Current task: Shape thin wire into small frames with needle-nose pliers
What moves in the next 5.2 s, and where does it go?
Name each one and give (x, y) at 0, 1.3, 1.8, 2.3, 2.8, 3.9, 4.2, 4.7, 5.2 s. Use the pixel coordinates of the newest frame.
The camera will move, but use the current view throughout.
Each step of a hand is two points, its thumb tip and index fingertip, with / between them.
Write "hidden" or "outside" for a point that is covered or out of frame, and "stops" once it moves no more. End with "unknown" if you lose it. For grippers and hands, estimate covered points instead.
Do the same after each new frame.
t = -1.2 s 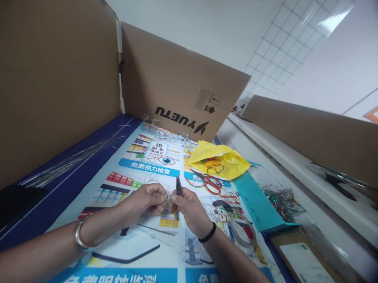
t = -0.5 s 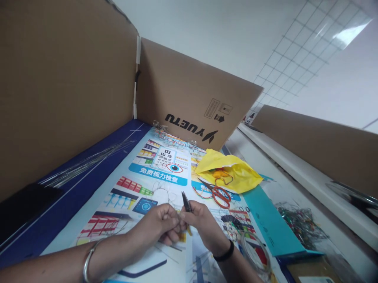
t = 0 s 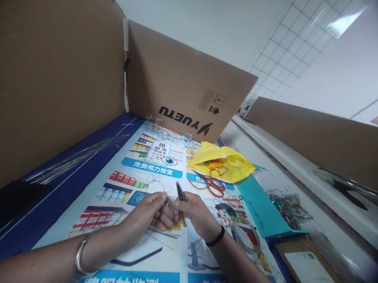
yellow-handled needle-nose pliers: (182, 200) (181, 200) (180, 202) (180, 201) (180, 201) (172, 209) (172, 210) (175, 208) (167, 222)
small bent wire frame: (169, 202) (163, 200) (163, 201) (164, 197) (166, 197) (157, 208) (157, 209) (166, 206) (149, 218)
left hand: (170, 193)/(172, 209) (167, 184)/(163, 192) (166, 186)/(162, 194) (167, 185)/(164, 192) (167, 188)/(164, 195) (170, 190)/(163, 199) (170, 191)/(163, 200) (169, 200)/(168, 205) (149, 210)/(148, 215)
right hand: (175, 202)/(177, 207) (185, 197)/(182, 196) (184, 201)/(181, 196) (184, 198)/(183, 198) (181, 200)/(183, 202) (178, 207)/(174, 202) (177, 207)/(173, 203) (178, 209)/(178, 213) (165, 227)/(170, 225)

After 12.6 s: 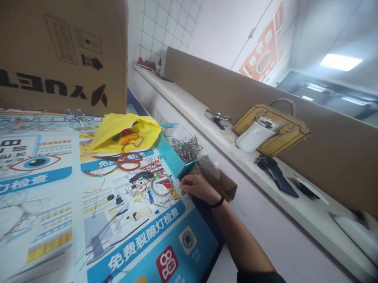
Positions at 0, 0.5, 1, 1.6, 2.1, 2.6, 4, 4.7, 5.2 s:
short thin silver wire: (179, 182) (162, 186) (76, 232) outside outside outside outside outside outside
right hand: (184, 188)/(182, 190) (169, 192)/(164, 189) (75, 227)/(83, 225) outside outside outside outside outside outside

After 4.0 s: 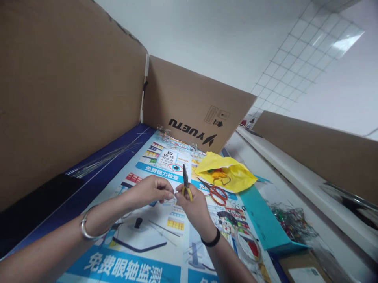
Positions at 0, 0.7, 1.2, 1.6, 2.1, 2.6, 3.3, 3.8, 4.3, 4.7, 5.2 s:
yellow-handled needle-nose pliers: (186, 185) (184, 186) (182, 187) (188, 184) (178, 207) (178, 207) (178, 206) (178, 206) (177, 208) (176, 207) (179, 209)
short thin silver wire: (175, 195) (170, 197) (173, 196) (168, 190) (169, 184) (170, 185) (171, 187) (171, 188) (172, 189) stops
left hand: (174, 196)/(173, 198) (172, 195)/(168, 197) (175, 195)/(168, 197) (170, 180)/(164, 184) (166, 177)/(163, 181) (169, 179)/(165, 184) (171, 185)/(173, 188) (172, 186)/(174, 192) (169, 192)/(174, 189) (167, 192)/(172, 189) (167, 191)/(172, 195)
right hand: (178, 194)/(178, 190) (172, 195)/(175, 193) (171, 196)/(174, 192) (188, 187)/(182, 190) (183, 204)/(174, 212) (182, 203)/(173, 213) (179, 204)/(173, 213) (178, 205)/(173, 214) (176, 209)/(172, 219) (176, 209)/(174, 219) (177, 211)/(176, 217)

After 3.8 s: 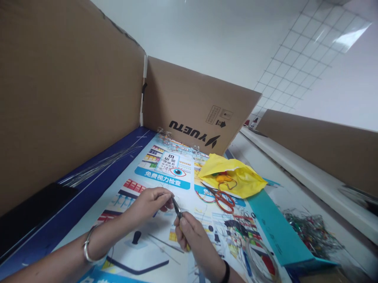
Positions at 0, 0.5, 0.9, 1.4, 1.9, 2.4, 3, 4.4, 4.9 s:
yellow-handled needle-nose pliers: (180, 218) (179, 220) (179, 219) (182, 221) (183, 223) (185, 212) (180, 218) stops
short thin silver wire: (172, 197) (173, 198) (172, 197) (171, 200) (171, 206) (171, 202) stops
left hand: (173, 195)/(175, 201) (170, 201)/(176, 197) (168, 201)/(173, 198) (167, 201)/(173, 204) (170, 203)/(171, 211) (170, 194)/(172, 200) (171, 196)/(175, 199) (166, 202)/(170, 209) (166, 203)/(170, 205)
right hand: (181, 217)/(175, 227) (178, 222)/(174, 233) (178, 221)/(176, 233) (179, 224)/(179, 230) (181, 228)/(178, 226) (184, 216)/(185, 226) (179, 222)/(178, 234) stops

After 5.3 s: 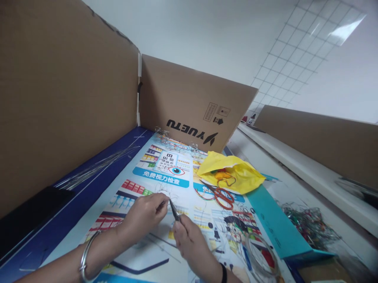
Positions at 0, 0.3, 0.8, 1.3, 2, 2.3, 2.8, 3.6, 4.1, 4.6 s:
yellow-handled needle-nose pliers: (177, 217) (178, 218) (179, 222) (179, 228) (182, 216) (182, 217) (190, 203) (183, 197) stops
short thin silver wire: (168, 198) (168, 200) (165, 205) (164, 211) (165, 200) (166, 200) (159, 180) hidden hidden hidden
left hand: (163, 202)/(168, 203) (163, 203)/(167, 206) (160, 204)/(161, 211) (163, 207)/(164, 213) (158, 199)/(158, 204) (162, 200)/(166, 200) (157, 183)/(158, 181) (163, 189)/(162, 189) (165, 191)/(163, 191) (166, 193)/(163, 191)
right hand: (176, 222)/(177, 234) (177, 223)/(182, 235) (178, 228)/(185, 237) (178, 231)/(185, 241) (180, 223)/(183, 220) (179, 222)/(181, 221) (188, 207)/(190, 208) (181, 200)/(185, 200) (182, 201)/(185, 201) (183, 203)/(186, 203)

